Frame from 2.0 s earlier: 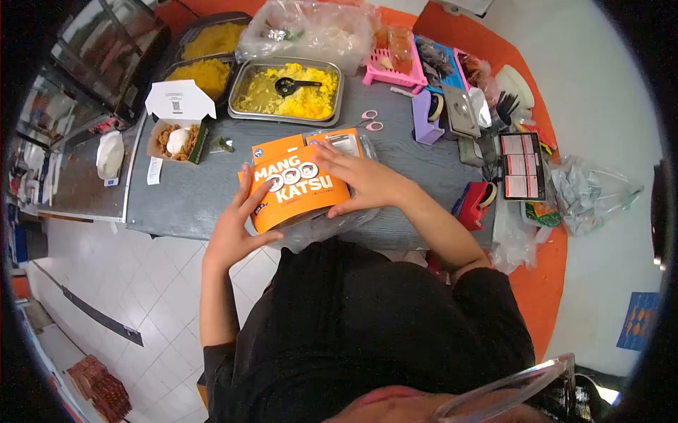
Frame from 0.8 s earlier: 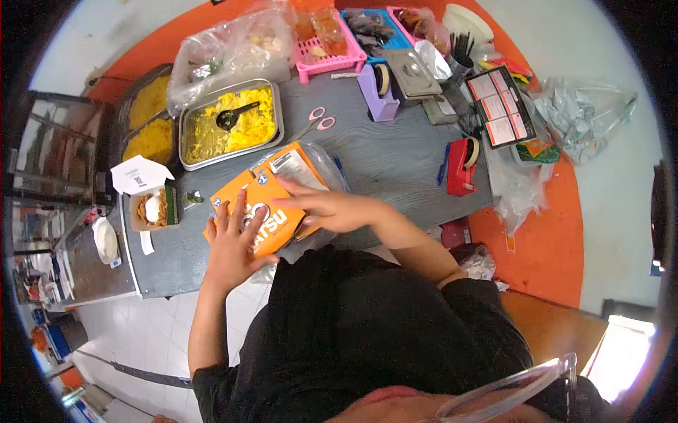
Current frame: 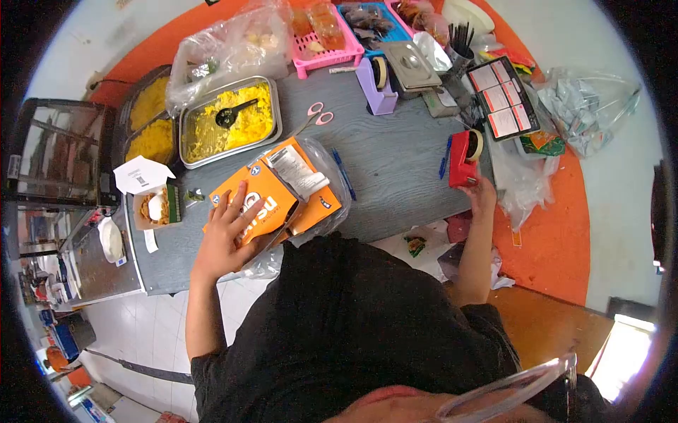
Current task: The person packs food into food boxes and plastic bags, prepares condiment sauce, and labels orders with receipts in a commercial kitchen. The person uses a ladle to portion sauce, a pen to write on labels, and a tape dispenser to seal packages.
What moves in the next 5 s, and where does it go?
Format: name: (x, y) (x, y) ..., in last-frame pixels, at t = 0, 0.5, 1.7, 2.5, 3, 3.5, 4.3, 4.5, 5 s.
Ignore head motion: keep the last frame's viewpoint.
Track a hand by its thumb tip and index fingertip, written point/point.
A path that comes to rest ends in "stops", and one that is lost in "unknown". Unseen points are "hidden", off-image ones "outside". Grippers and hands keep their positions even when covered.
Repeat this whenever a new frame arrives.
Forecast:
orange Mang Katsu food box: (252, 208) (252, 206) (256, 209) (229, 224) (221, 225) (309, 172) (302, 180) (301, 181) (297, 186)
orange food box with paper label: (303, 180) (303, 180) (303, 180) (291, 181) (295, 175) (379, 121) (278, 179) (269, 201) (266, 210)
orange Mang Katsu food box: hidden hidden hidden (251, 238) (251, 238) (251, 238) (242, 214) hidden hidden
left hand: (254, 242)/(261, 201) (254, 235)/(268, 206) (273, 242)/(273, 207) (243, 257)/(221, 219) (239, 247)/(200, 217) (335, 188)/(295, 156) (248, 231)/(226, 223) (234, 237)/(229, 225) (219, 230)/(205, 220)
right hand: (479, 175)/(473, 176) (474, 191)/(471, 190) (273, 242)/(284, 247) (292, 229)/(294, 189) (302, 215)/(300, 169) (407, 149)/(406, 110) (298, 227)/(285, 187) (301, 226)/(293, 179) (506, 114)/(517, 106)

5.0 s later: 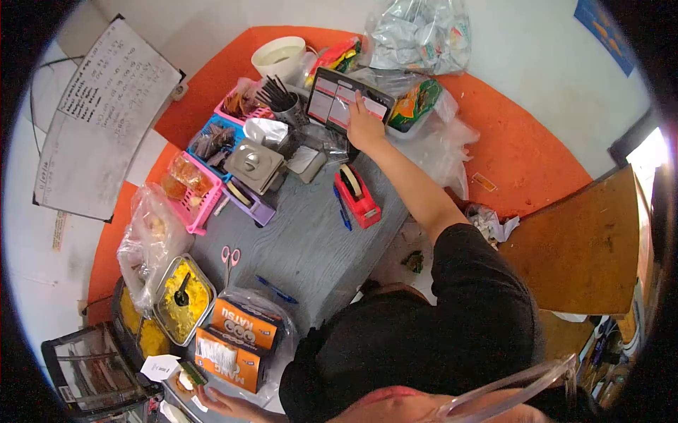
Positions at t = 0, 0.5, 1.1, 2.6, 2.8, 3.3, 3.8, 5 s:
clear plastic carrier bag: (257, 344) (257, 344) (242, 345) (247, 344) hidden hidden hidden hidden
left hand: (206, 390)/(198, 385) (226, 391)/(225, 387) (212, 387)/(212, 386) unknown
right hand: (350, 123)/(354, 106) (266, 274)/(260, 259) (226, 301)/(221, 296) (285, 329)/(265, 317) (237, 274)/(222, 259) (326, 122)/(318, 106) (335, 130)/(324, 114) (338, 128)/(328, 107)

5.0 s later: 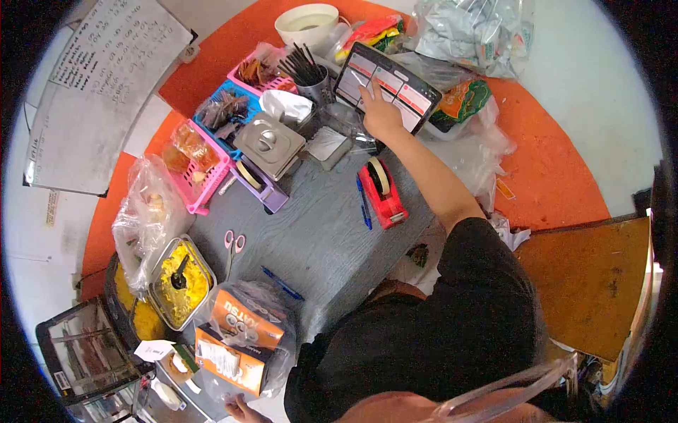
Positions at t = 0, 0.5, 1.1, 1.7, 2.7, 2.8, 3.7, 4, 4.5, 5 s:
orange Mang Katsu food box: (247, 320) (247, 320) (247, 320) (247, 320) (231, 386) outside (241, 410) (241, 410) (241, 410) (269, 321)
orange food box with paper label: (230, 361) (230, 361) (230, 361) (230, 361) (214, 399) outside (245, 377) (254, 352) (251, 358) (245, 363)
orange Mang Katsu food box: hidden hidden hidden (221, 405) (220, 420) outside (226, 414) (229, 404) (229, 404) hidden
clear plastic carrier bag: hidden (246, 340) (243, 358) (218, 390) (221, 403) outside outside outside (233, 412) (258, 350)
right hand: (373, 114)/(364, 89) (375, 99)/(369, 71) (261, 326)/(249, 311) (185, 343)/(185, 344) (194, 357)/(192, 354) (152, 374)/(153, 370) (195, 399)/(184, 390) (212, 408)/(204, 401) (224, 391)/(217, 379) (282, 315)/(279, 303)

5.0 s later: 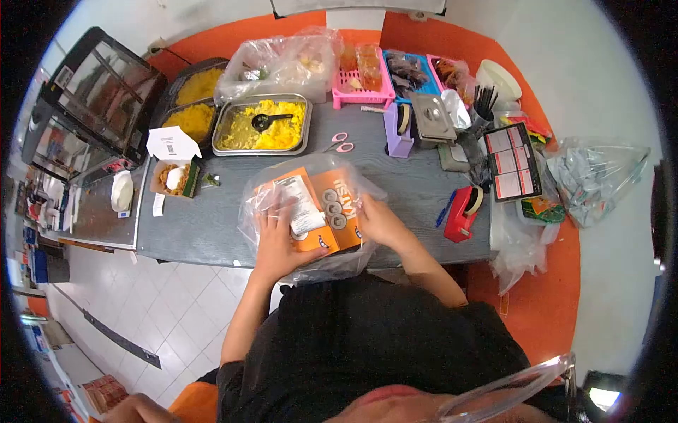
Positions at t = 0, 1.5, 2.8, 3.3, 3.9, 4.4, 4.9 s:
orange Mang Katsu food box: (339, 207) (397, 212) stops
orange food box with paper label: (296, 214) (362, 208) stops
clear plastic carrier bag: (312, 217) (312, 211) (304, 222) (371, 215) (382, 225) (389, 220) (409, 225)
blue ballpoint pen: hidden hidden (409, 187) (438, 188) stops
left hand: (322, 248)/(294, 202) (310, 180)/(305, 180) (290, 200)/(284, 198) (365, 196)/(361, 196) (373, 215)/(371, 202) (437, 214)/(438, 201) (467, 221)/(470, 210)
right hand: (359, 211)/(362, 203) (425, 212)/(410, 197) (407, 211)/(404, 201) (450, 153)/(448, 152) (395, 197)/(396, 194) (552, 283)/(565, 277) unknown

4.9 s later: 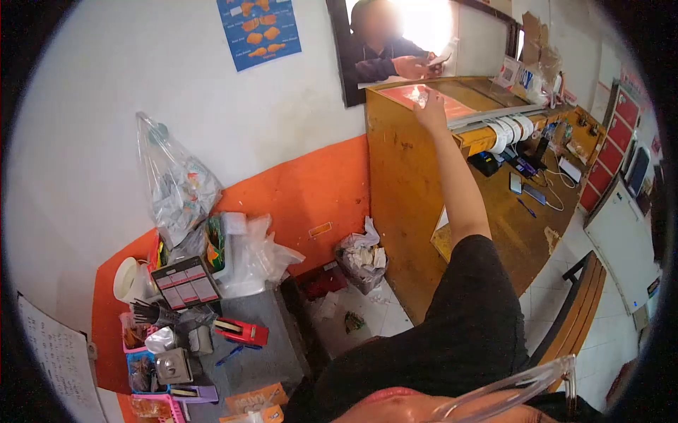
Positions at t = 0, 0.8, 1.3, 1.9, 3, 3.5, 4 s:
clear plastic carrier bag: (254, 406) outside outside outside outside stops
long white printed receipt: (421, 96) (316, 105) outside outside outside outside outside
left hand: (232, 357)/(224, 355) outside outside outside outside outside (245, 421)/(230, 413)
right hand: (415, 104)/(426, 88) (355, 95)/(360, 106) outside outside outside (237, 422)/(235, 422) (248, 396)/(229, 397)

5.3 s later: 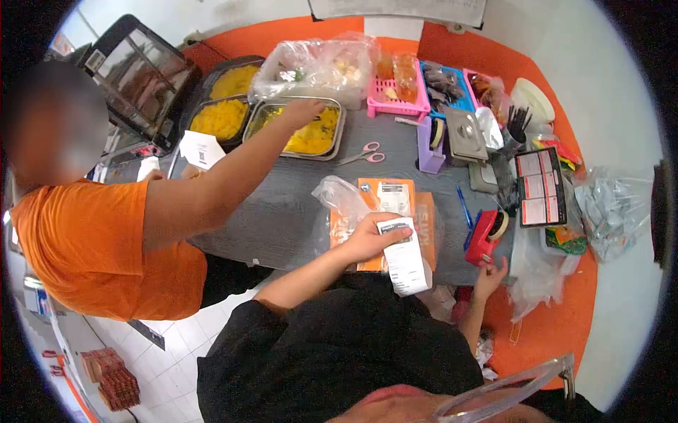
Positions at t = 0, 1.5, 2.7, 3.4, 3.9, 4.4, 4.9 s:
long white printed receipt: (404, 256) (421, 246) (405, 234) (402, 230) (397, 232) stops
left hand: (409, 233)/(415, 229) (424, 245)/(397, 188) (392, 289)/(390, 285) (386, 290)/(383, 289) stops
right hand: (483, 262)/(504, 255) (427, 208)/(439, 161) (427, 177)/(424, 173) (412, 171)/(426, 146) (394, 165)/(402, 138) (388, 179)/(384, 161) (432, 260)/(427, 262)

